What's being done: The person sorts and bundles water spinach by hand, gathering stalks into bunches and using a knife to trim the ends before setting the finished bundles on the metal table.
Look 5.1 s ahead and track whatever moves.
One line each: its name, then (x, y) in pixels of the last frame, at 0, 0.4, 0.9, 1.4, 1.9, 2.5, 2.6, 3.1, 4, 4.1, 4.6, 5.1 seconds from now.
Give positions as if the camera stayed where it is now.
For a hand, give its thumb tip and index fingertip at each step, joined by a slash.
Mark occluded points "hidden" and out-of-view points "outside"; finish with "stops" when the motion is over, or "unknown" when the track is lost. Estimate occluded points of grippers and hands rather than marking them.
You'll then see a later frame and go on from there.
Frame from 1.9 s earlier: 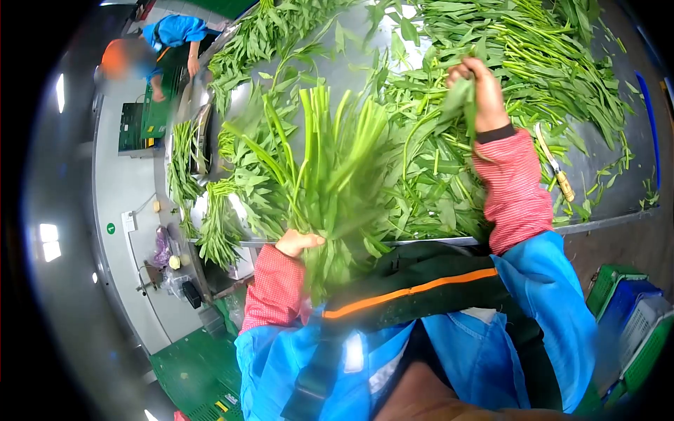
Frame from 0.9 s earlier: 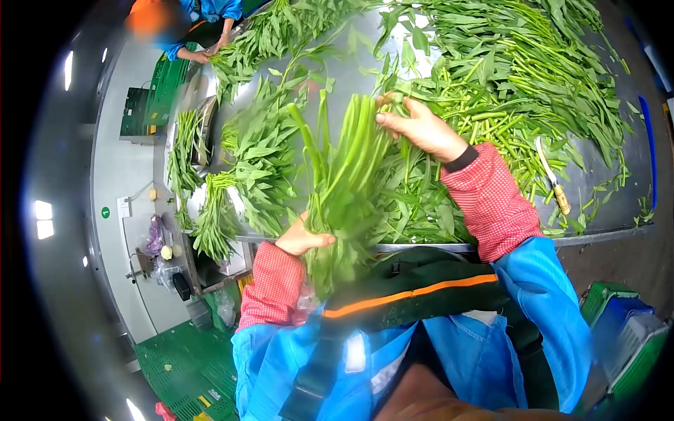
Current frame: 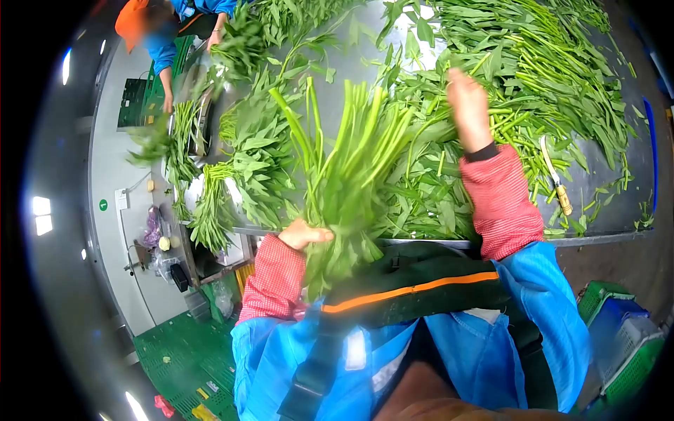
bunch of water spinach: (345, 189) hidden hidden hidden (386, 160) (379, 170) (384, 170) (368, 170) (312, 109) (326, 139) (339, 147) (330, 157)
right hand: (452, 71)/(450, 93) (414, 158)/(428, 148) (384, 203)/(396, 201) (375, 143)/(337, 168) (430, 89)/(377, 96) (423, 83)/(373, 101) (419, 83)/(384, 104) (380, 101)/(342, 93) (307, 205)/(289, 206) (330, 224)/(311, 216) (336, 236)/(333, 232) (341, 235)/(336, 230)

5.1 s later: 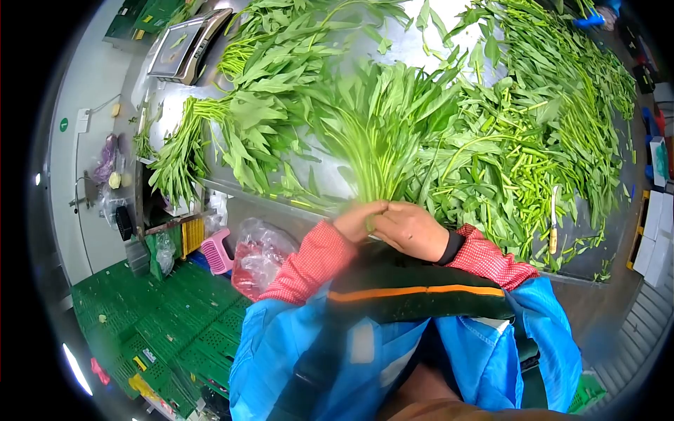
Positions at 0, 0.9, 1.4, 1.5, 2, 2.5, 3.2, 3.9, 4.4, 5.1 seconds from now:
bunch of water spinach: (381, 137) (328, 132) (363, 137) (359, 134) (372, 122) (364, 128) (337, 151) (385, 151) (410, 127) (263, 123)
left hand: (386, 204)/(396, 199) (394, 205)/(387, 187) (402, 216)/(396, 200) (400, 215)/(394, 198) (393, 210)/(385, 193) (388, 204)/(381, 190) (303, 197)/(274, 184) (310, 194)/(290, 179) (385, 200)/(391, 177) (216, 135)/(231, 62)
right hand: (378, 231)/(376, 224) (397, 202)/(383, 186) (401, 181)/(391, 152) (402, 180)/(393, 152) (401, 172)/(394, 152) (403, 174)/(397, 160) (463, 144)/(458, 137) (522, 123)/(536, 92) (417, 267)/(422, 235) (280, 85)/(275, 55)

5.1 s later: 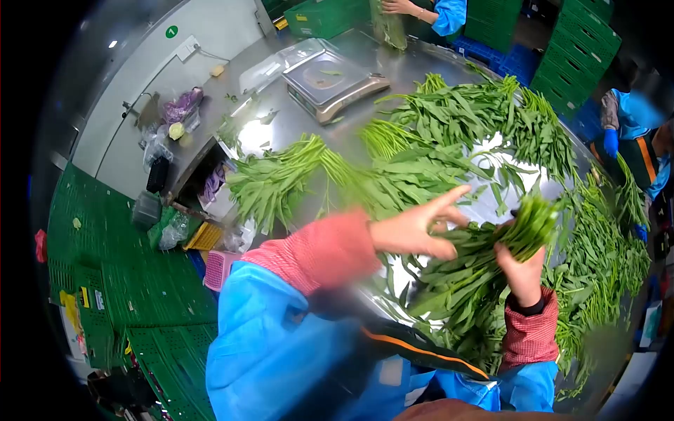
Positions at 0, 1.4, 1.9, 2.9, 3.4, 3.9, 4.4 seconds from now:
bunch of water spinach: (479, 268) (327, 73) (328, 86) stops
bunch of water spinach: hidden hidden hidden (594, 314) (606, 324) (615, 358) (619, 350)
left hand: (454, 259)/(468, 194) (378, 76)/(378, 80) (484, 301)/(516, 270) (508, 340)/(534, 310) (518, 337)/(537, 308) (591, 368)/(604, 338) (614, 371)/(624, 348)
right hand: (497, 247)/(505, 222) (421, 235)/(431, 219) (525, 296)/(540, 284) (585, 339)/(602, 321) (603, 339)/(614, 330) (610, 364)/(622, 355) (598, 371)/(625, 361)

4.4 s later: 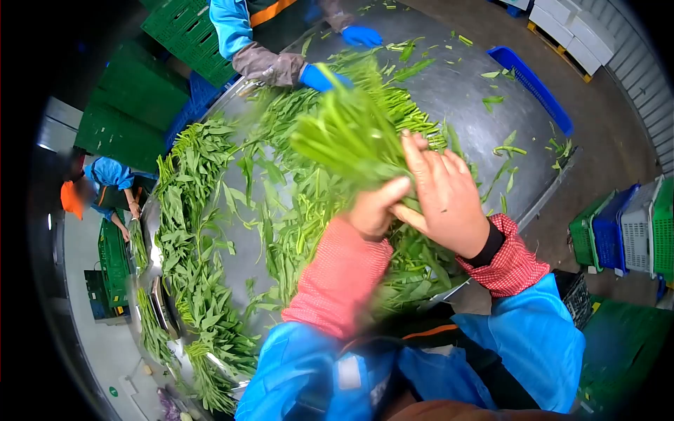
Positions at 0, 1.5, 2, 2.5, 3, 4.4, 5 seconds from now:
bunch of water spinach: (369, 163) (319, 266) (280, 302) (240, 314) (266, 287) (255, 307) (256, 311)
left hand: (409, 183)/(395, 123) (343, 264)/(327, 253) (261, 263)/(260, 250) (174, 282)/(183, 267) (289, 323)/(266, 289) (241, 344)/(220, 317) (242, 345)/(223, 321)
right hand: (403, 209)/(408, 137) (373, 257)/(375, 255) (430, 257)/(434, 234) (255, 329)/(232, 271) (270, 298)/(262, 281) (290, 242)/(286, 238) (311, 219)/(310, 209)

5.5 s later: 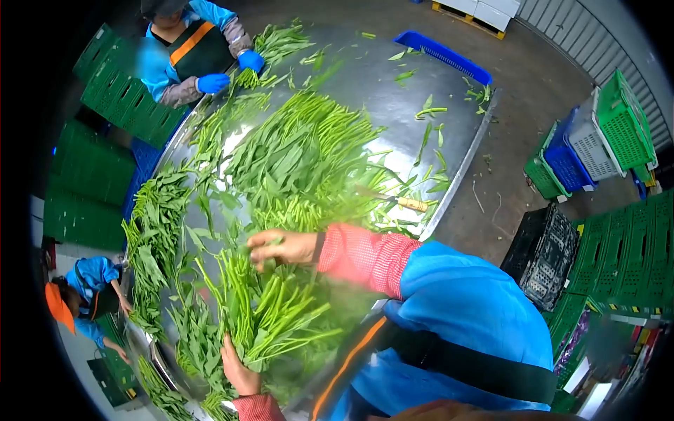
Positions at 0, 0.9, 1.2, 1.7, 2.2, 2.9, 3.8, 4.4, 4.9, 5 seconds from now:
bunch of water spinach: (263, 321) (251, 325) (253, 330) (265, 328) (257, 324) (245, 330) (252, 334) (246, 349) (248, 356) (247, 357)
left hand: (247, 363)/(225, 335) (232, 356)/(222, 330) (234, 365)/(225, 341) (241, 364)/(237, 342) (244, 361)/(225, 334) (248, 359)/(216, 344) (258, 356)/(231, 342) (268, 373)/(264, 359) (267, 389)/(267, 368) (267, 390)/(266, 368)
right hand: (251, 257)/(245, 256) (249, 285)/(238, 276) (255, 231)/(256, 223) (261, 219)/(260, 212) (262, 285)/(243, 268) (254, 229)/(251, 219) (232, 240)/(232, 237) (243, 308)/(222, 288) (252, 283)/(249, 272) (245, 258)/(242, 256)

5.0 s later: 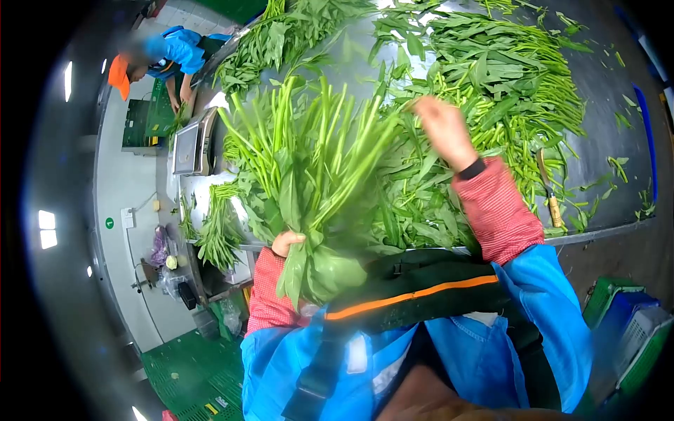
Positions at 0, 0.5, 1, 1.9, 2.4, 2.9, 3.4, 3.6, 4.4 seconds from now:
bunch of water spinach: (313, 189) (318, 195) (332, 196) (335, 200) (329, 204) (329, 201) (314, 200) (310, 209) (318, 216)
left hand: (301, 234)/(319, 213) (314, 237)/(335, 224) (330, 239)/(335, 216) (331, 239)/(338, 225) (317, 237)/(334, 233) (321, 236)/(336, 233) (294, 230)/(320, 220) (292, 237)/(319, 229) (307, 244)/(331, 237)
right hand: (418, 106)/(413, 101) (349, 161)/(346, 126) (353, 123)/(358, 133) (361, 134)/(359, 137) (443, 84)/(434, 94) (420, 116)/(417, 122) (360, 164)/(360, 164) (405, 121)/(400, 126) (437, 98)/(430, 109)

